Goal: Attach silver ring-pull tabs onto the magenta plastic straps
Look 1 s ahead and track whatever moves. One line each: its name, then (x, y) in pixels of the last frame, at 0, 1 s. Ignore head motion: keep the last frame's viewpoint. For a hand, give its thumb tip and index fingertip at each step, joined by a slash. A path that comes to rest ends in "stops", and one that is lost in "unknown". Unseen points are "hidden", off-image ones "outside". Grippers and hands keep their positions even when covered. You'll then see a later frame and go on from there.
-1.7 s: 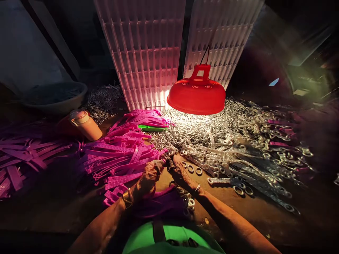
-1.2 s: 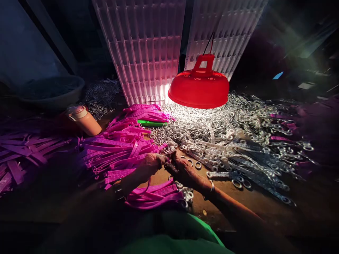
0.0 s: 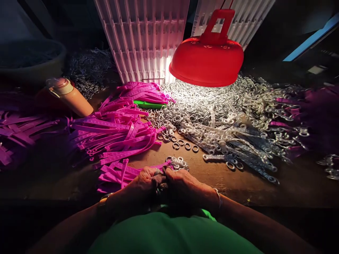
left hand: (170, 181)/(163, 187) (154, 142)/(154, 141)
right hand: (169, 183)/(167, 184) (192, 132)/(188, 127)

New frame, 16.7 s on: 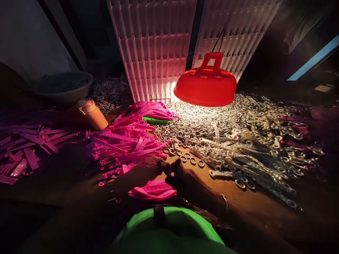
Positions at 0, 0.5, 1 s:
magenta plastic strap: (153, 183) (127, 181) (128, 181)
left hand: (172, 164)/(164, 170) (178, 188)/(177, 201) (179, 191)/(172, 203)
right hand: (169, 179)/(168, 171) (172, 199)/(172, 198) (178, 200)/(177, 198)

